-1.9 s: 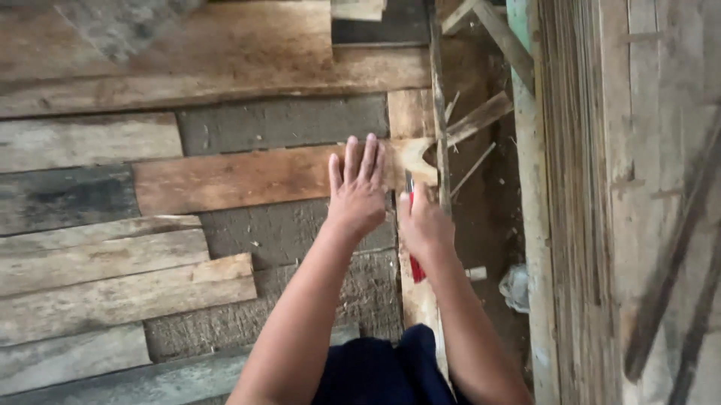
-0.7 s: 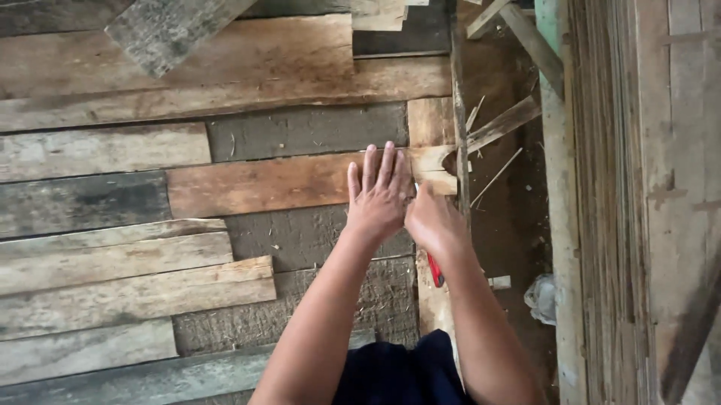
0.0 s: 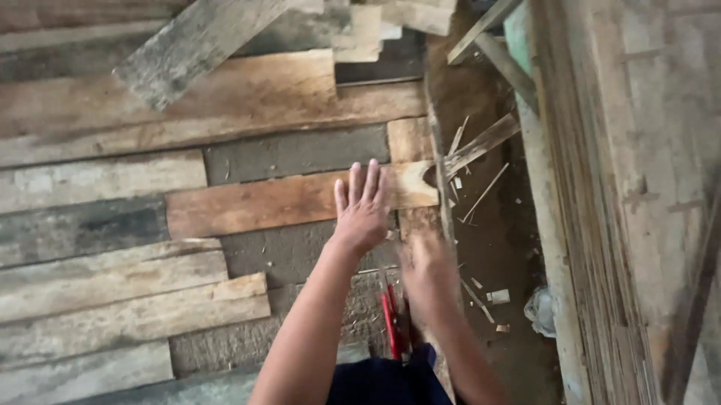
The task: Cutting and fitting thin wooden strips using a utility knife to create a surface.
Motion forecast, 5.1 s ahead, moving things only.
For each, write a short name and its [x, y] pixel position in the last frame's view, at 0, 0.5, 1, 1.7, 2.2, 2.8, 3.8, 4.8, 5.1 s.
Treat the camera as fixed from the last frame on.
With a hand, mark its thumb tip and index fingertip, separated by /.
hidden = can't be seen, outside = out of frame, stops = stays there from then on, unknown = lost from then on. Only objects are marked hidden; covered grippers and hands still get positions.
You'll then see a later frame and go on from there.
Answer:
red utility knife: [392, 318] [392, 318] [392, 318] [392, 307] [408, 192] [398, 187] [402, 213] [413, 232] [408, 189]
small notched pale wood offcut: [416, 185] [413, 178] [396, 185] hidden hidden hidden hidden hidden hidden
left hand: [384, 210]/[381, 174] [381, 208]/[379, 174] [379, 212]/[379, 174] [377, 212]/[372, 165] [379, 204]/[377, 165] [372, 203]/[378, 165] [381, 205]/[377, 168] [379, 197]/[379, 161] [383, 194]/[380, 158]
right hand: [397, 248]/[411, 244] [407, 185]/[427, 186] [393, 183]/[402, 186] [387, 315]/[403, 303] [397, 189]/[409, 190] [394, 188]/[409, 177] [397, 212]/[407, 213] [414, 237]/[415, 225] [407, 194]/[407, 162]

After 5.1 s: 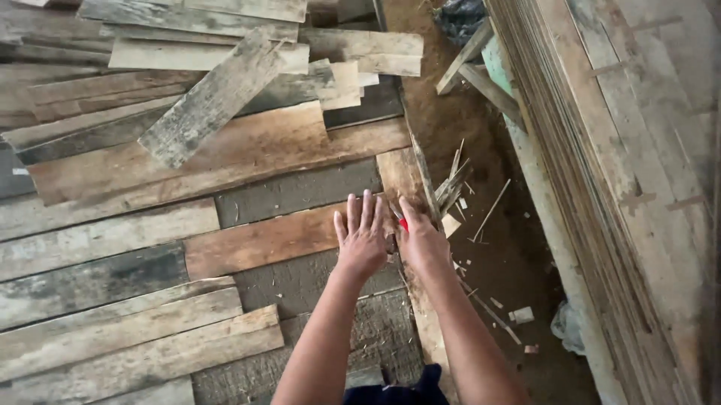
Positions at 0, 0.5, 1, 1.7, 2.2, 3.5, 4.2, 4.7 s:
red utility knife: [404, 227] [413, 206] [445, 185] [311, 138] [231, 52] [254, 57] [356, 119] [408, 205]
long dark weathered wood strip: [152, 121] [152, 121] [152, 121] [152, 121] [152, 121] [134, 95] [192, 17] [398, 138]
short gray speckled wood strip: [212, 98] [212, 98] [212, 98] [212, 98] [185, 106] [136, 19] stops
left hand: [383, 234]/[378, 201] [376, 244]/[380, 201] [339, 302]/[363, 248] [304, 268]/[291, 243] [312, 259]/[293, 231] [317, 257]/[297, 221] [302, 249]/[290, 226] [285, 286]/[293, 260]
right hand: [405, 232]/[402, 203] [406, 208]/[415, 204] [439, 188]/[445, 185] [305, 144]/[302, 123] [211, 67]/[203, 16] [243, 59]/[250, 48] [323, 122]/[326, 106] [399, 165]/[412, 175]

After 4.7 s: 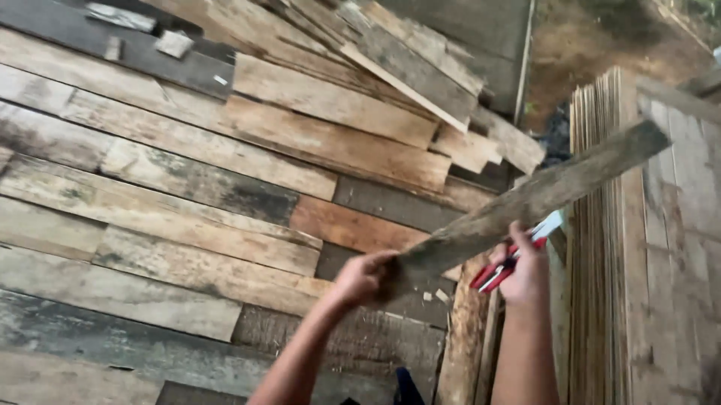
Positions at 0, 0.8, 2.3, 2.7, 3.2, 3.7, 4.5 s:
red utility knife: [509, 259] [509, 289] [473, 275] [475, 276] [478, 279] [477, 290] [475, 269]
long dark weathered wood strip: [524, 208] [500, 256] [464, 242] [461, 243] [459, 243] [431, 250] [429, 252]
left hand: [386, 274]/[402, 257] [368, 245]/[365, 234] [393, 237]/[384, 213] [390, 235]/[380, 211] [390, 231]/[380, 209] [386, 235]/[376, 214] [384, 233]/[375, 212]
right hand: [518, 226]/[523, 238] [522, 258]/[527, 271] [484, 249]/[483, 253] [485, 251]/[485, 254] [483, 251]/[479, 257] [477, 259]/[469, 270] [467, 261]/[471, 244]

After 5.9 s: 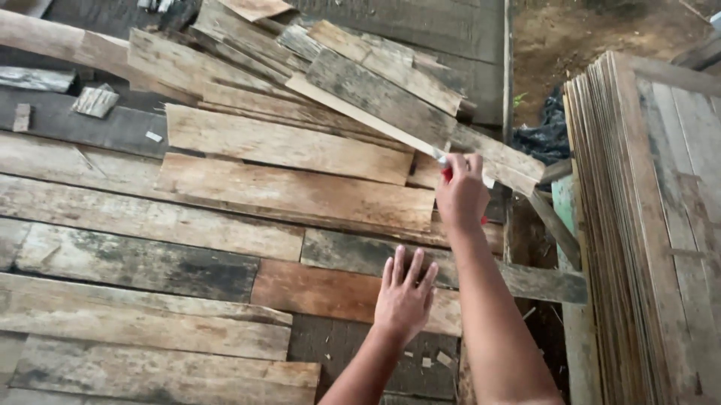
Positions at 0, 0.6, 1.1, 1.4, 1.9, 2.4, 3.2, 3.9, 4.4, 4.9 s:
red utility knife: [453, 180] [465, 115] outside outside outside outside [458, 319] [452, 313] [455, 334] [454, 361]
long dark weathered wood strip: [444, 268] [437, 258] [430, 284] [436, 283] [438, 284] [439, 283] [423, 283] stops
short gray speckled wood strip: [381, 99] [379, 95] [451, 325] [438, 332] [435, 330] [440, 326] [428, 328] stops
left hand: [435, 291]/[432, 263] [426, 281]/[425, 257] [416, 296]/[420, 270] [434, 308]/[437, 277] [443, 310]/[444, 282] [445, 315]/[446, 281] [428, 324]/[441, 285] stops
right hand: [449, 176]/[446, 163] [455, 122]/[458, 113] outside/[471, 393] outside/[457, 386] outside/[452, 390] outside/[469, 394] [452, 296]/[459, 300] [449, 292]/[454, 295] [452, 298]/[452, 299] [452, 329]/[457, 321]

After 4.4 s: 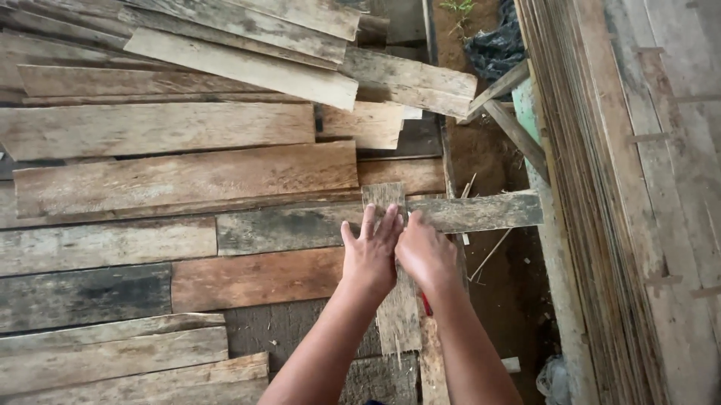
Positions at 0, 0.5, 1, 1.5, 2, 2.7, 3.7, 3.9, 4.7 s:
red utility knife: [418, 270] [420, 298] [418, 258] [419, 253] [421, 273] [419, 264] [419, 255] [417, 254] [419, 266]
right hand: [409, 233]/[413, 232] [413, 266]/[421, 254] [412, 231]/[420, 229] [409, 223]/[415, 225] [411, 237]/[416, 238] [413, 234]/[418, 236] [411, 223]/[415, 225] [408, 221]/[415, 221] [410, 230]/[416, 228]

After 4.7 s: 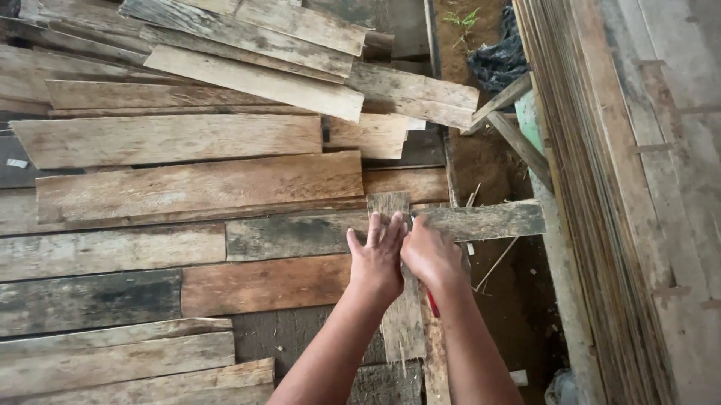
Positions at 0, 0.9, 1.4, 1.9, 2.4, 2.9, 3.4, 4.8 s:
red utility knife: [424, 273] [424, 293] [481, 296] [506, 265] [549, 283] [513, 298] [418, 228] [410, 289]
long dark weathered wood strip: [384, 230] [386, 227] [377, 229] [316, 232] stops
short gray speckled wood strip: [397, 278] [397, 274] [391, 276] [392, 276] [395, 272] [396, 268] [396, 266] [399, 257]
gray weathered wood offcut: hidden [478, 222] [478, 222] [479, 218] [530, 226] [485, 264] hidden hidden
left hand: [392, 269]/[401, 227] [395, 263]/[403, 228] [386, 268]/[397, 227] [390, 266]/[399, 223] [395, 262]/[401, 223] [396, 258]/[401, 220] [395, 257]/[402, 218] [379, 247]/[387, 224]
right hand: [413, 237]/[420, 236] [424, 276]/[424, 259] [487, 263]/[487, 262] [512, 235]/[520, 236] [576, 256]/[580, 271] [539, 268]/[536, 276] [412, 230]/[420, 234] [389, 294]/[421, 267]

